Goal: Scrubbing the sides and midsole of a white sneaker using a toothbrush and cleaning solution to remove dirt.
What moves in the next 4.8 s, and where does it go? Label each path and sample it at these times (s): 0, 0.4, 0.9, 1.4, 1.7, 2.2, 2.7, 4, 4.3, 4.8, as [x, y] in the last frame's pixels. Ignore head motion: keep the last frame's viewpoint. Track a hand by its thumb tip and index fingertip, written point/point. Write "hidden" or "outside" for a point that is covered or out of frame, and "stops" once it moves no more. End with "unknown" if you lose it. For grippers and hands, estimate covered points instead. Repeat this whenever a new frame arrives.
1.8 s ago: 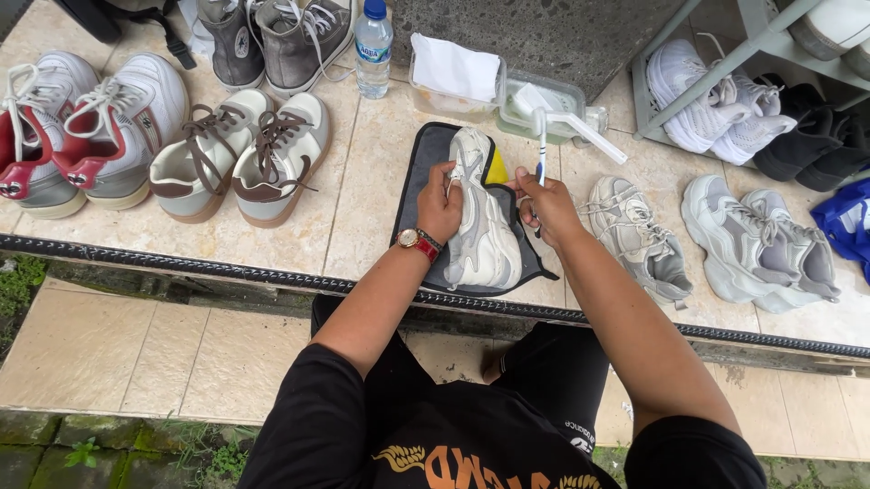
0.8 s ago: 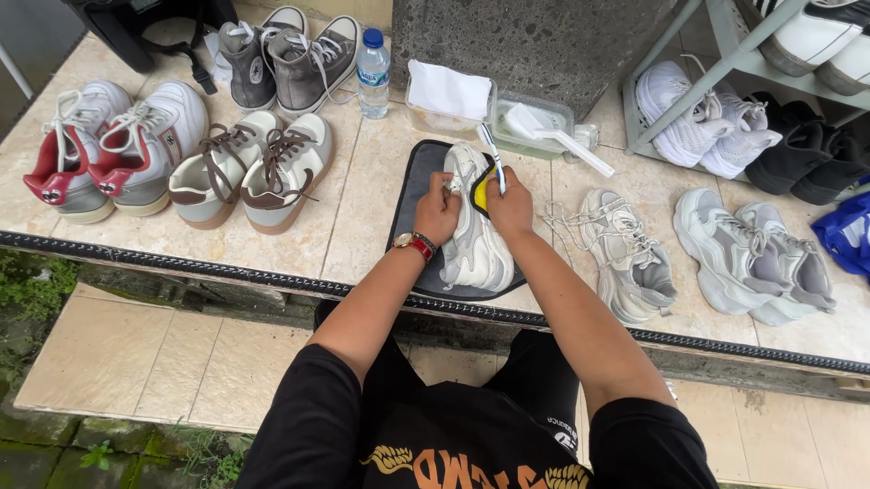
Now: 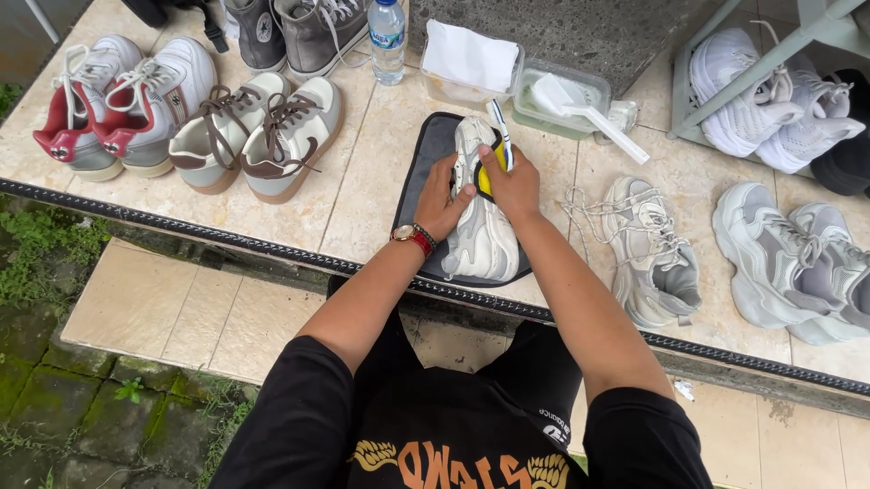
white and gray unlaced sneaker: [480, 208] [483, 202] [480, 205] [481, 200] [479, 200] [480, 199] [485, 200] [483, 191] stops
white and blue toothbrush: [504, 139] [527, 128] [514, 153] [617, 125] [535, 219] [570, 239] [523, 234] [528, 230] [525, 233] [520, 222]
gray and yellow microfiber cloth: [462, 201] [470, 199] [468, 199] [492, 200] [492, 202] [492, 211] [483, 201] stops
left hand: [474, 182]/[462, 152] [484, 195]/[459, 153] [480, 190]/[457, 154] [465, 177]/[458, 155] [459, 173]/[457, 153] [459, 172]/[455, 155] [483, 192]/[450, 195] [466, 177]/[446, 143] stops
right hand: [481, 141]/[503, 149] [513, 132]/[512, 158] [481, 172]/[505, 173] [584, 142]/[594, 148] [519, 242]/[538, 233] [575, 261]/[574, 241] [542, 262]/[536, 236] [547, 260]/[540, 234] [546, 267]/[539, 241] [537, 255]/[530, 229]

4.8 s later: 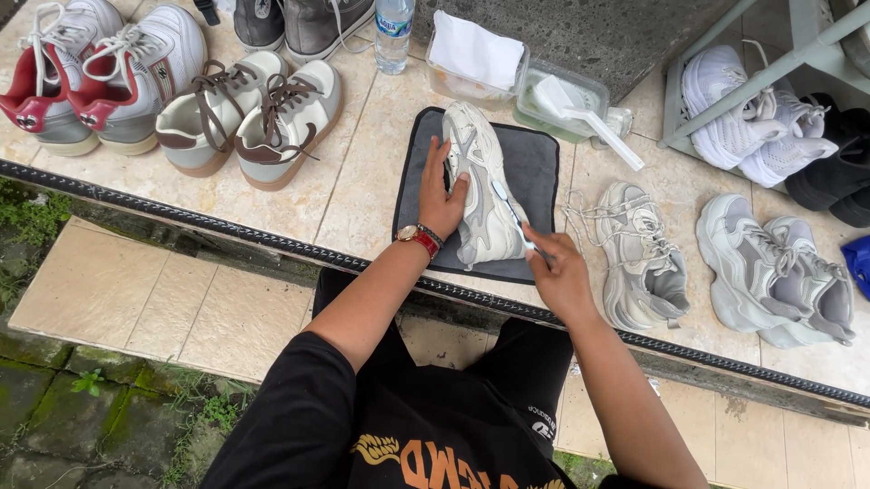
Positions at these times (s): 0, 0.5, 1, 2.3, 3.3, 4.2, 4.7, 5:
white and blue toothbrush: [518, 219] [509, 209] [511, 204] [525, 200] [527, 192] [540, 222] [536, 253] [521, 226]
right hand: [533, 252]/[528, 227] [528, 242]/[523, 217] [527, 235]/[521, 210] [543, 221]/[535, 203] [543, 212]/[537, 193] [563, 241]/[551, 219] [557, 277]/[548, 252] [537, 255]/[529, 228]

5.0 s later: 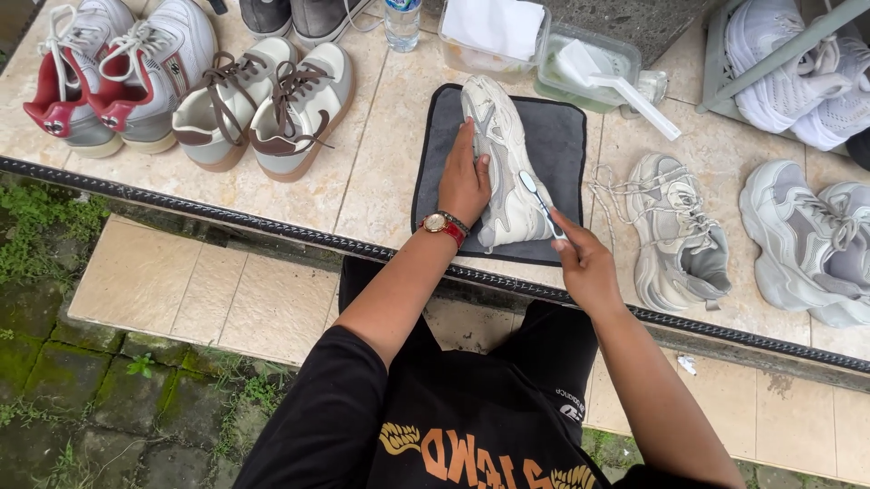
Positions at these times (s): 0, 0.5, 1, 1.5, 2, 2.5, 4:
white and blue toothbrush: [545, 209] [541, 223] [547, 265] [545, 244] [540, 229] [542, 216] [554, 211]
left hand: [486, 155]/[470, 122] [486, 156]/[473, 123] [511, 184]/[486, 125] [518, 226]/[509, 146] stops
right hand: [563, 239]/[553, 210] [552, 258]/[550, 226] [556, 300]/[557, 270] [553, 278]/[553, 245] [548, 264]/[548, 231] [548, 253]/[550, 221] [571, 239]/[561, 211]

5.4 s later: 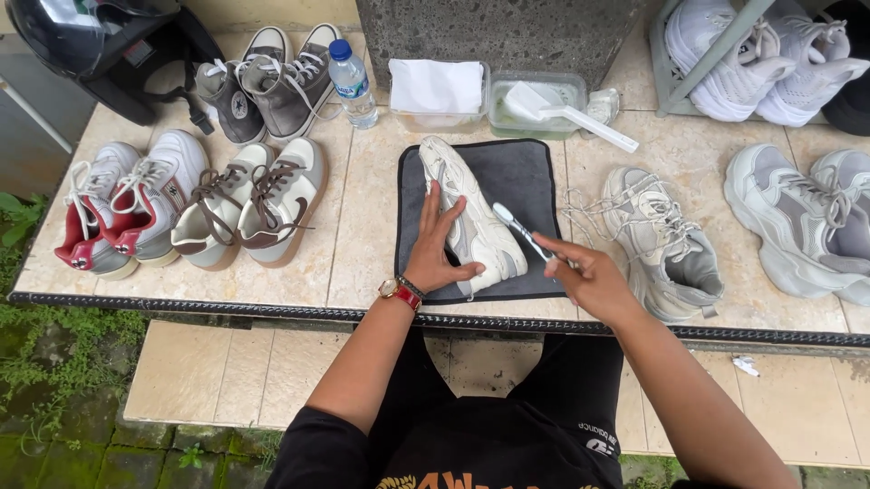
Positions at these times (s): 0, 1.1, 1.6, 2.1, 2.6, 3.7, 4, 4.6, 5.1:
white and gray unlaced sneaker: [469, 216] [469, 213] [467, 213] [467, 213] [468, 214] [468, 215] [470, 209] [464, 198] [461, 210]
white and blue toothbrush: [526, 236] [508, 231] [512, 245] [518, 250] [537, 290] [496, 202] [540, 146] [582, 104] [465, 117]
left hand: [487, 271]/[465, 197] [489, 269]/[467, 195] [489, 268]/[467, 194] [491, 268]/[469, 194] [469, 223]/[465, 190] [469, 227]/[426, 177] [442, 197]/[428, 200] [425, 191]/[425, 160] [419, 179]/[420, 177]
right hand: [555, 263]/[537, 234] [535, 251]/[513, 230] [535, 264]/[519, 239] [540, 268]/[524, 244] [554, 324]/[543, 287] [528, 217]/[507, 199] [535, 170]/[548, 177] [531, 150]/[552, 152] [444, 161]/[467, 161]

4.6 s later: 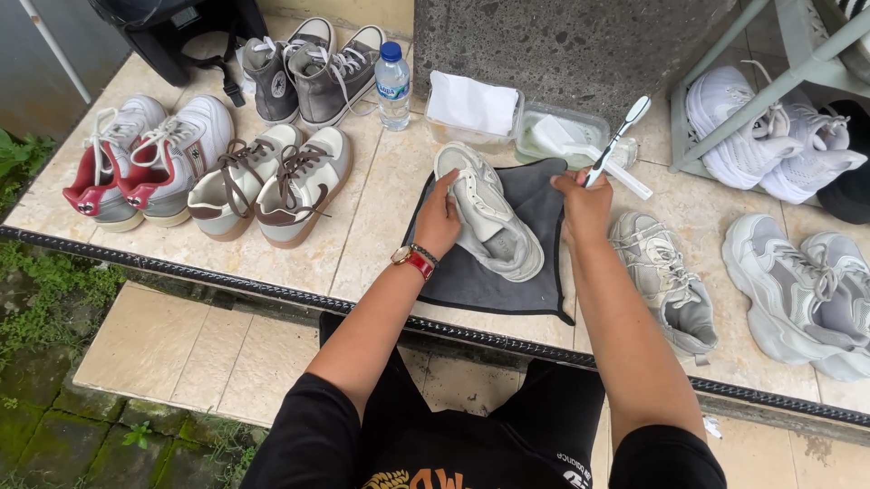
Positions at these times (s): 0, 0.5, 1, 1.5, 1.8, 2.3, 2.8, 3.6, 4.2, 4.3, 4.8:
white and gray unlaced sneaker: [487, 212] [480, 223] [479, 230] [482, 237] [483, 236] [477, 239] stops
white and blue toothbrush: [613, 144] [501, 136] [469, 143] [474, 164] [489, 192] [474, 182] [531, 169] [473, 228] [486, 236] [503, 250] [513, 238]
gray and yellow microfiber cloth: [495, 240] [483, 239] [484, 246] [481, 252] [483, 249] [482, 248] [492, 253] [482, 262] stops
left hand: [451, 199]/[456, 169] [446, 186]/[446, 185] [457, 183]/[443, 155] [461, 186]/[446, 160] [462, 186]/[449, 159] [457, 188]/[440, 160] [459, 191]/[445, 161] [457, 192]/[443, 163] stops
right hand: [556, 179]/[577, 183] [474, 173]/[495, 177] [465, 167]/[461, 155] [477, 187]/[474, 181] [492, 216]/[488, 214] [474, 211]/[475, 196] [515, 207]/[518, 199] [479, 238]/[476, 230] [491, 251]/[492, 245] [502, 264]/[503, 261] [493, 254]/[497, 247]

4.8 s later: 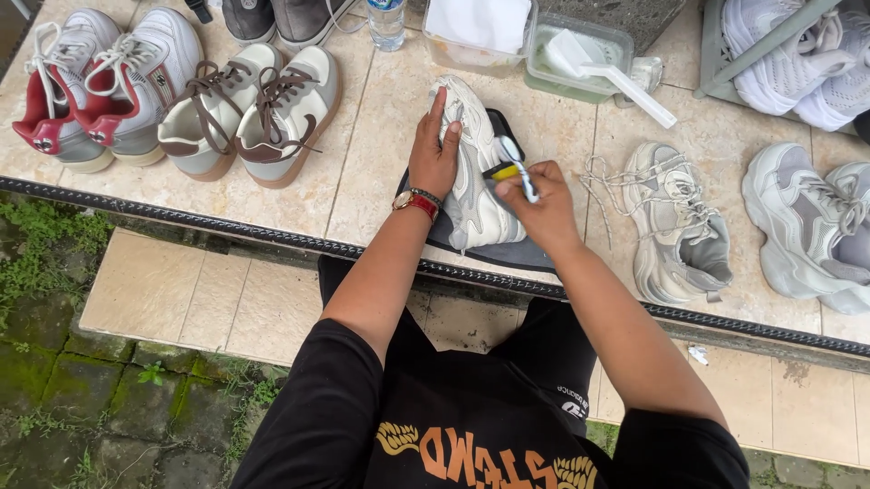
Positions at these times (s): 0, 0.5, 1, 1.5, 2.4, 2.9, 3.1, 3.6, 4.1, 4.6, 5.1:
white and gray unlaced sneaker: [476, 168] [477, 169] [475, 167] [478, 166] [476, 153] stops
white and blue toothbrush: [521, 170] [546, 227] [549, 176] [553, 204] [550, 174] [546, 198] [540, 192] [542, 194] [542, 197] [542, 212] [542, 239]
gray and yellow microfiber cloth: [484, 192] [479, 189] [479, 195] [484, 190] [494, 177] stops
left hand: [455, 125]/[442, 89] [456, 127]/[443, 92] [456, 123]/[442, 86] [455, 122]/[439, 86] [528, 218]/[517, 150] [519, 209]/[515, 154] [517, 209]/[514, 154] [516, 210]/[514, 154] [523, 230]/[514, 155] [516, 226]/[512, 156] [515, 226]/[512, 155]
right hand: [499, 188]/[503, 181] [520, 241]/[527, 236] [526, 187]/[534, 206] [523, 229]/[548, 235] [533, 192]/[542, 182] [551, 221]/[556, 198] [543, 212]/[550, 187] [544, 217]/[552, 193] [548, 222]/[553, 198] [546, 236]/[552, 213] [546, 264]/[552, 242]

